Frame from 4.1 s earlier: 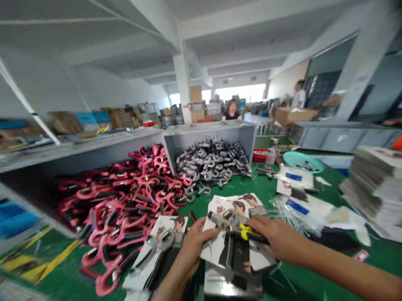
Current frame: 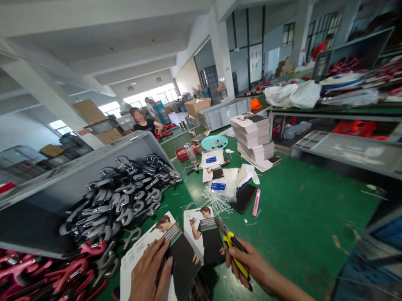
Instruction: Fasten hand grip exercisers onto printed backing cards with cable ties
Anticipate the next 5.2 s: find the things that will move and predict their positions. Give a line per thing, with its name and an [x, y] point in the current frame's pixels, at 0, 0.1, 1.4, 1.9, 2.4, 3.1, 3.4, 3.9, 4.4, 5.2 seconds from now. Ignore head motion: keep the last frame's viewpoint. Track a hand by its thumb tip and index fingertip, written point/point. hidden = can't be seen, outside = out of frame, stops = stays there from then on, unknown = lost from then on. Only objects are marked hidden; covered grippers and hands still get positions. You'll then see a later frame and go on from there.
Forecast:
yellow and black cutting pliers: [233, 247] [230, 242] [197, 204] [210, 240] [213, 233] [218, 221] [216, 219] [218, 235] [217, 246] [240, 276]
right hand: [229, 246]/[226, 250] [228, 247]/[228, 253] [194, 204]/[189, 209] [208, 253]/[209, 248] unknown

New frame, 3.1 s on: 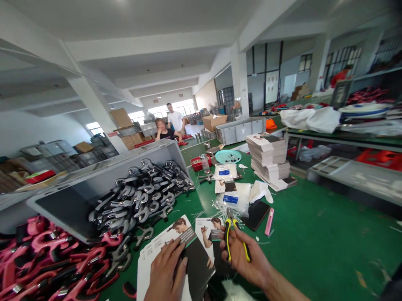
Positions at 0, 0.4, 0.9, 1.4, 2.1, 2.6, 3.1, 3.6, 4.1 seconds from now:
yellow and black cutting pliers: [233, 231] [233, 227] [232, 246] [229, 258] [253, 297] stops
printed backing card: [179, 255] [179, 255] [179, 255] [179, 255] [179, 255] [169, 272] [160, 288] [146, 286] [154, 295]
white cable tie: hidden hidden hidden hidden hidden hidden [239, 218] [174, 295] [170, 280]
right hand: [234, 230]/[227, 231] [232, 225]/[225, 227] [228, 246]/[224, 252] [229, 277]/[227, 271] [227, 252]/[215, 239] [235, 235]/[228, 231] [241, 214]/[244, 216] [180, 284]/[184, 286] [170, 258]/[172, 261]

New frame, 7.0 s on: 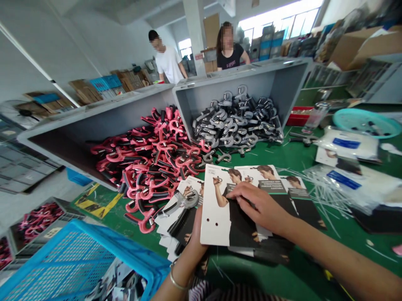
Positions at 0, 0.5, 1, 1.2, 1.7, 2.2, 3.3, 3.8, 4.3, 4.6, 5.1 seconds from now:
printed backing card: [231, 206] [230, 206] [225, 205] [235, 207] [253, 202] [245, 198] [243, 221] [245, 223] [244, 223] [244, 224] [244, 197]
white cable tie: [229, 195] [227, 196] [229, 198] [246, 194] [262, 191] [255, 190] hidden hidden hidden hidden [241, 184]
white cable tie: hidden hidden hidden hidden hidden [328, 203] [225, 192] [222, 198] [218, 202] [217, 206] [234, 213]
right hand: [240, 198]/[229, 199] [240, 198]/[229, 200] [232, 200]/[229, 203] [246, 192]/[241, 194] [332, 211]/[334, 216] [332, 211]/[332, 213] [228, 195]/[225, 195] [227, 193]/[226, 194] [227, 199]/[222, 200] [224, 203]/[223, 204] [290, 154]/[285, 153]

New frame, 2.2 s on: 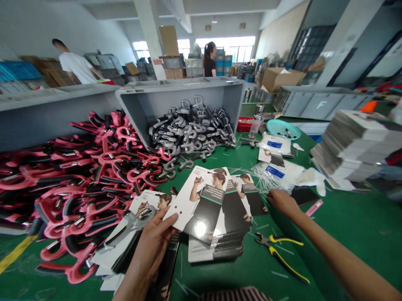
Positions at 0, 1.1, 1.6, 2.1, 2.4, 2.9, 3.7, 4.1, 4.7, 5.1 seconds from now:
printed backing card: [201, 203] [201, 227] [202, 228] [202, 228] [202, 229] [200, 202] [214, 205] [214, 216] stops
pink and black hand grip: hidden [171, 198] [171, 198] [171, 198] [171, 198] [171, 198] [174, 191] [187, 140] [206, 194] [207, 207]
white cable tie: [204, 194] hidden hidden hidden hidden [191, 191] [196, 196] [198, 199] hidden hidden
white cable tie: [265, 191] [172, 203] [170, 210] [166, 215] [165, 221] [182, 224] [189, 221] [194, 232] stops
left hand: [178, 214]/[176, 203] [175, 216]/[177, 208] [175, 235]/[180, 232] [180, 220]/[176, 210] [163, 217]/[167, 207] [182, 219]/[180, 206] [196, 230]/[196, 213] [159, 191]/[160, 179] [205, 186]/[204, 181] [199, 187]/[207, 185]
right hand: [269, 197]/[270, 199] [182, 204]/[180, 205] [181, 202]/[181, 203] [182, 209]/[177, 211] [179, 213]/[179, 215] [232, 157]/[229, 156] [174, 186]/[173, 185] [204, 149]/[209, 152] [218, 195]/[227, 196] [221, 221]/[217, 214]

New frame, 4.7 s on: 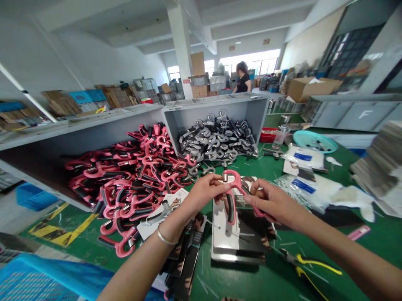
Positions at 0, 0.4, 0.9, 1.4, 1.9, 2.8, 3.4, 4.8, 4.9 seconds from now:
pink and black hand grip: [236, 193] [234, 207] [234, 206] [238, 211] [237, 209] [239, 207] [234, 211] [238, 212] [238, 213]
white cable tie: hidden hidden hidden [238, 202] [236, 201] [234, 202] [238, 211] stops
white cable tie: [226, 231] [226, 231] [226, 231] hidden hidden hidden hidden [228, 235] [236, 228]
left hand: [233, 188]/[231, 184] [226, 190]/[232, 189] [228, 194]/[234, 190] [237, 200]/[241, 203] [235, 201]/[239, 201] [244, 228]/[247, 230] [225, 237]/[224, 234] [225, 231]/[226, 229] [231, 231]/[232, 229]
right hand: [244, 197]/[252, 200] [246, 223]/[242, 216] [247, 213]/[241, 212] [240, 203]/[240, 208] [237, 209]/[236, 214] [238, 204]/[236, 200] [238, 234]/[238, 235] [241, 227]/[244, 232] [241, 228]/[244, 232]

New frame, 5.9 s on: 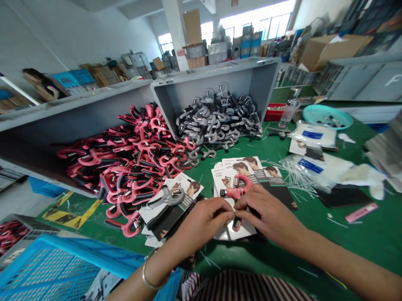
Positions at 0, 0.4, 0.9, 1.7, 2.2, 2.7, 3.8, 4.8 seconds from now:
yellow and black cutting pliers: [329, 274] [329, 274] [329, 274] [329, 274] [305, 248] [308, 220] [232, 200] [220, 210]
printed backing card: [237, 201] [237, 201] [237, 201] [237, 201] [243, 194] [221, 210] [214, 216] [216, 223]
pink and black hand grip: [240, 196] [239, 195] [237, 193] [235, 190] [236, 192] [219, 205] [214, 203] [217, 208]
white cable tie: hidden hidden hidden hidden [238, 193] [221, 206] hidden hidden
left hand: [233, 213]/[233, 219] [231, 213]/[232, 220] [231, 219]/[228, 210] [225, 206]/[227, 200] [223, 202]/[218, 196] [212, 201]/[213, 194] [209, 194]/[210, 194] [213, 194]/[211, 195]
right hand: [238, 212]/[238, 215] [242, 214]/[240, 218] [238, 212]/[240, 214] [235, 208]/[237, 214] [318, 264]/[303, 236] [296, 224]/[276, 204] [249, 195]/[227, 190] [236, 195]/[212, 197]

